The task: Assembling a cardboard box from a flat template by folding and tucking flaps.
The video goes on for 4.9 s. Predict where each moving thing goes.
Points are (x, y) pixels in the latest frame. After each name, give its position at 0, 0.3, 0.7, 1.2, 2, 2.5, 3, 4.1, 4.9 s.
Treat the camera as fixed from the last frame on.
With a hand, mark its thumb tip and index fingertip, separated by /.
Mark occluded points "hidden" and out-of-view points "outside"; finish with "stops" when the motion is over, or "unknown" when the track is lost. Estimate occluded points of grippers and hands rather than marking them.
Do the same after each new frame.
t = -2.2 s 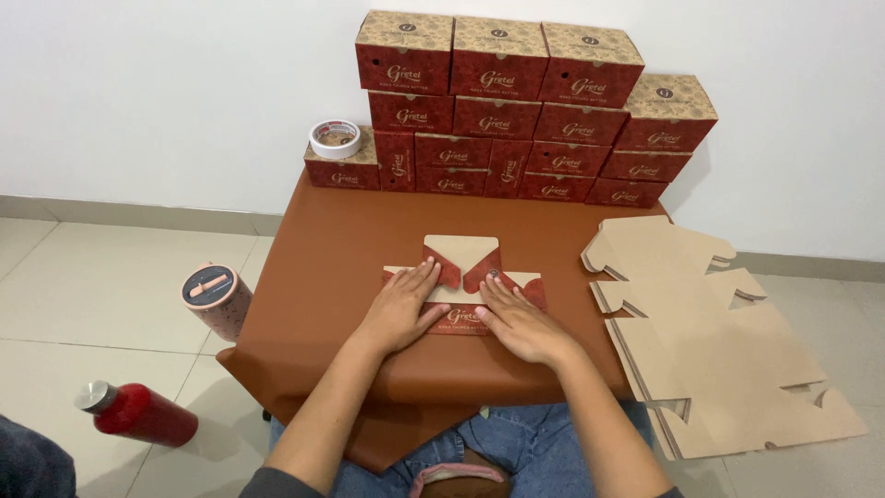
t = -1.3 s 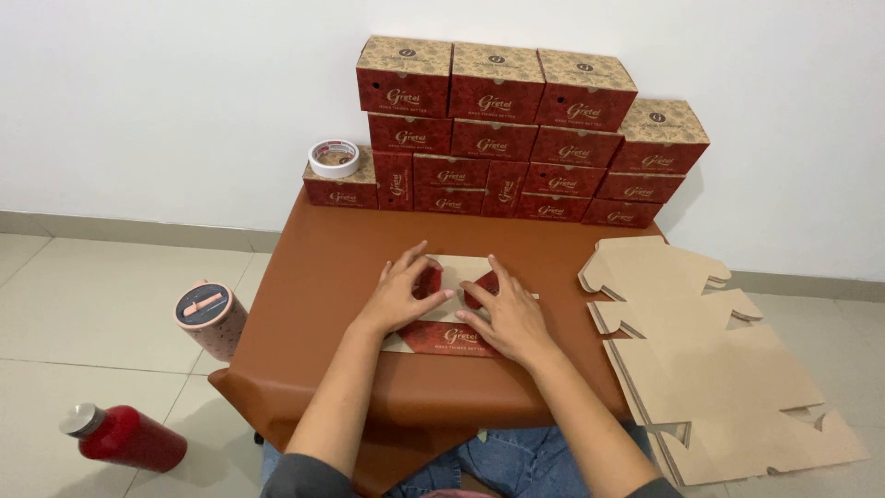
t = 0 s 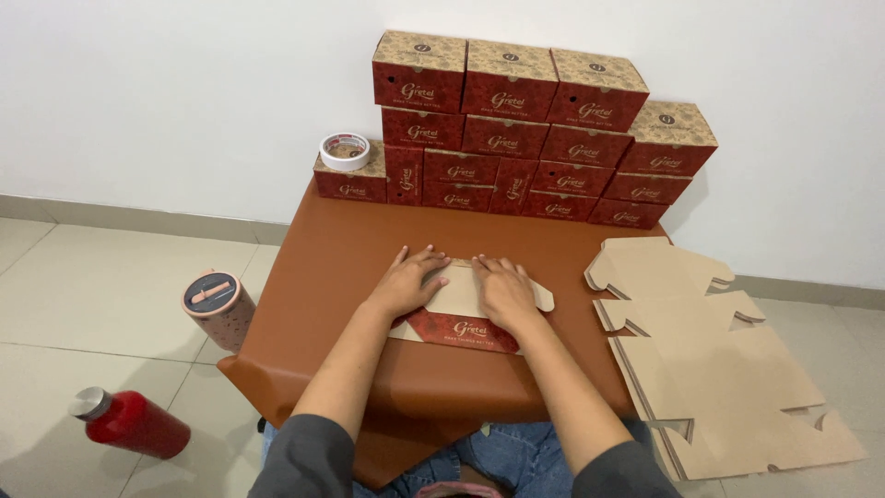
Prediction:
red and tan cardboard box template: (467, 306) (465, 305) (470, 305) (461, 293) (418, 272) (430, 296) (433, 286) (431, 293) (435, 295)
left hand: (444, 281)/(448, 265) (442, 281)/(445, 264) (433, 268)/(420, 235) (400, 267)/(401, 254) (332, 263)/(332, 256) (360, 338)/(344, 321) (495, 371)/(492, 332) (480, 360)/(489, 332) (323, 293)/(290, 291)
right hand: (492, 286)/(475, 265) (483, 290)/(466, 263) (528, 287)/(515, 261) (482, 356)/(476, 327) (507, 298)/(498, 303) (502, 373)/(510, 329) (532, 342)/(532, 335) (541, 309)/(532, 294) (418, 329)/(430, 302)

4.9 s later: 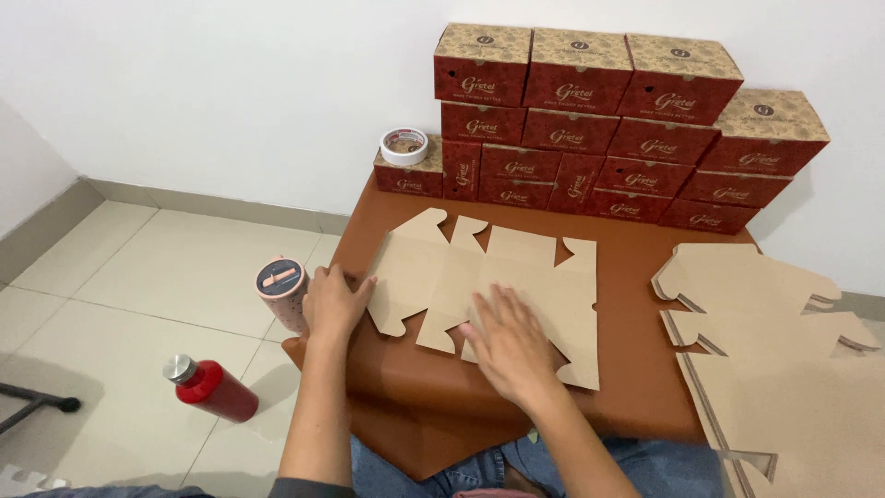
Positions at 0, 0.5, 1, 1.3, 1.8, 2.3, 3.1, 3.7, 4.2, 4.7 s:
red and tan cardboard box template: (484, 293) (506, 292) (519, 296) (523, 299) (517, 297) (528, 296) (510, 297) (484, 293) (479, 309) (483, 312)
left hand: (375, 283)/(345, 278) (450, 271)/(433, 239) (487, 311)/(485, 290) (467, 304)/(454, 268) (466, 285)/(453, 252) (460, 296)/(447, 267) (483, 366)/(449, 273) (389, 307)/(347, 265) (474, 357)/(470, 321) (478, 332)/(488, 316)
right hand: (465, 327)/(478, 300) (445, 329)/(452, 303) (490, 350)/(492, 355) (487, 341)/(496, 310) (487, 338)/(495, 310) (485, 342)/(494, 310) (512, 386)/(526, 333) (515, 403)/(525, 349) (552, 377)/(542, 353) (509, 372)/(536, 338)

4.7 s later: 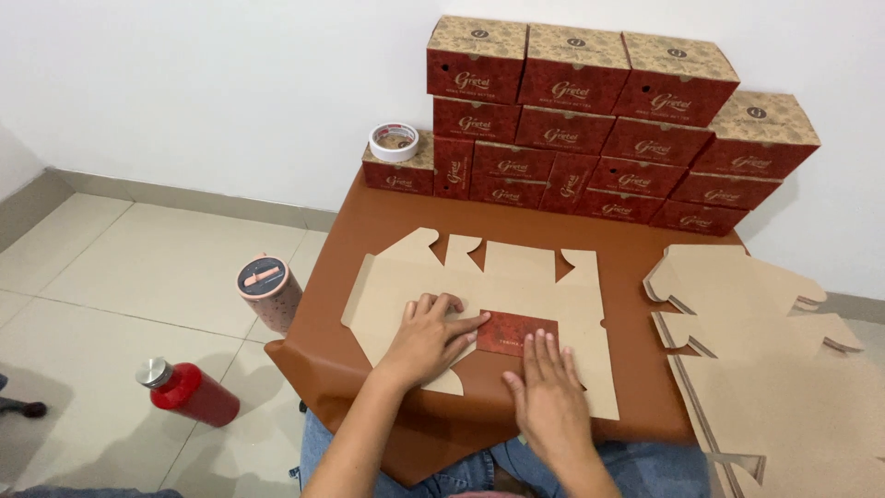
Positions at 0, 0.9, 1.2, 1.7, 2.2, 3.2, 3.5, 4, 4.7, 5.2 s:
red and tan cardboard box template: (478, 313) (478, 310) (479, 307) (475, 300) (451, 293) (459, 298) (457, 297) (501, 290) (492, 290) (480, 301)
left hand: (473, 332)/(483, 316) (467, 333)/(484, 319) (469, 337)/(484, 325) (456, 327)/(475, 312) (436, 378)/(440, 321) (427, 325)/(431, 312) (436, 350)/(432, 305) (414, 301)/(434, 304) (502, 332)/(494, 294) (479, 339)/(473, 324)
right hand: (504, 373)/(532, 339) (573, 420)/(577, 370) (590, 357)/(603, 318) (575, 380)/(578, 359) (520, 326)/(542, 288) (428, 396)/(416, 361) (578, 347)/(630, 294) (570, 399)/(566, 387) (489, 407)/(501, 352) (583, 340)/(608, 315)

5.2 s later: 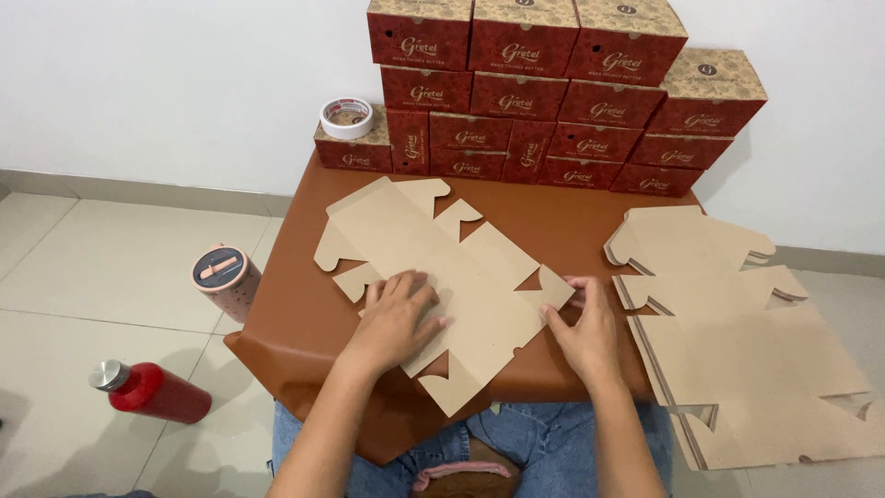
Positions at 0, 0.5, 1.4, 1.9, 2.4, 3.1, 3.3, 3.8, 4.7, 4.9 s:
red and tan cardboard box template: (440, 282) (430, 293) (433, 297) (426, 296) (431, 294) (422, 295) (426, 299) (422, 289) (430, 287) (432, 289)
left hand: (441, 321)/(435, 307) (453, 330)/(450, 285) (455, 331)/(439, 270) (462, 346)/(452, 289) (462, 347)/(451, 289) (462, 345)/(441, 281) (464, 348)/(445, 280) (462, 337)/(439, 273) (486, 313)/(429, 274) (473, 312)/(441, 268)
right hand: (545, 313)/(567, 286) (481, 367)/(494, 323) (523, 282)/(517, 281) (465, 290)/(458, 272) (500, 216)/(492, 222) (429, 257)/(430, 234) (458, 221)/(475, 206) (416, 227)/(419, 208) (543, 347)/(550, 309) (497, 427)/(508, 358)

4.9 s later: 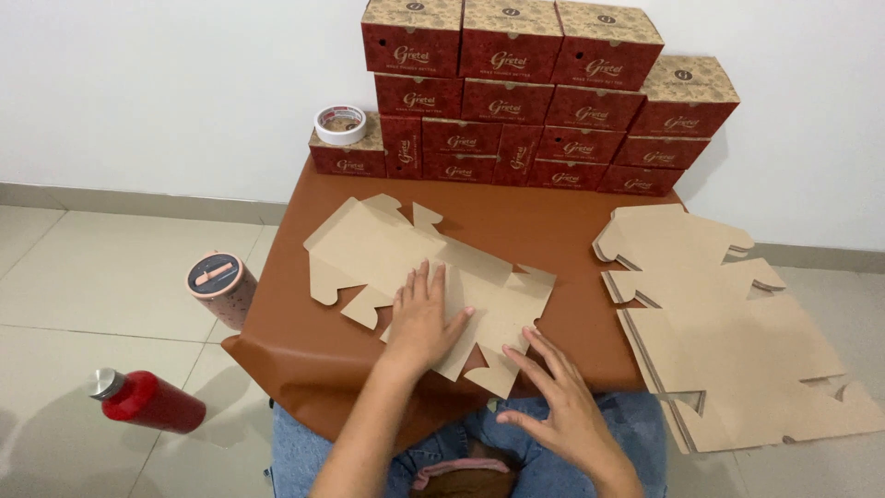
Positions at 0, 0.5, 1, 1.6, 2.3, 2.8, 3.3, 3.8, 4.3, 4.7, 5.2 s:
red and tan cardboard box template: (429, 286) (433, 287) (433, 277) (416, 281) (411, 282) (412, 286) (429, 276) (413, 276) (399, 279) (374, 277) (398, 268)
left hand: (468, 309)/(436, 267) (417, 365)/(426, 322) (443, 310)/(429, 315) (447, 306)/(448, 312) (463, 329)/(461, 322) (456, 326)/(456, 326) (430, 321)/(428, 321) (377, 307)/(394, 310) (447, 314)/(438, 303) (463, 360)/(419, 305) (388, 346)/(383, 347)
right hand: (494, 420)/(503, 353) (529, 375)/(512, 356) (528, 352)/(513, 343) (511, 333)/(510, 320) (518, 280)/(515, 263) (534, 255)/(540, 250) (560, 279)/(561, 269) (523, 317)/(520, 296) (476, 343)/(480, 307) (456, 329)/(436, 310) (440, 326)/(446, 323)

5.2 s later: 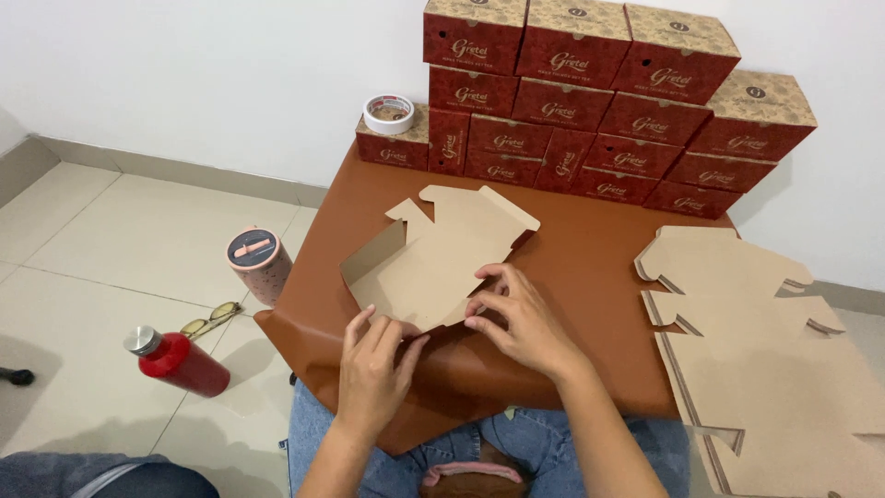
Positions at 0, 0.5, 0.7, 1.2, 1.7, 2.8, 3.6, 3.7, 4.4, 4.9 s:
red and tan cardboard box template: (434, 260) (436, 262) (447, 266) (502, 272) (515, 270) (509, 270) (513, 264) (510, 262) (477, 268) (474, 271)
left hand: (418, 337)/(414, 337) (406, 333)/(402, 333) (401, 328)/(398, 334) (436, 316)/(429, 314) (462, 317)/(457, 299) (453, 305)/(443, 313) (474, 315)/(461, 319) (480, 322)/(467, 325) (507, 350)/(513, 328) (437, 322)/(444, 328)
right hand: (470, 322)/(476, 320) (448, 312)/(456, 310) (449, 314)/(452, 312) (481, 316)/(477, 319) (481, 312)/(472, 303) (508, 305)/(501, 305) (507, 308)/(500, 314) (510, 306)/(499, 304) (534, 349)/(540, 316) (511, 338)/(522, 346)

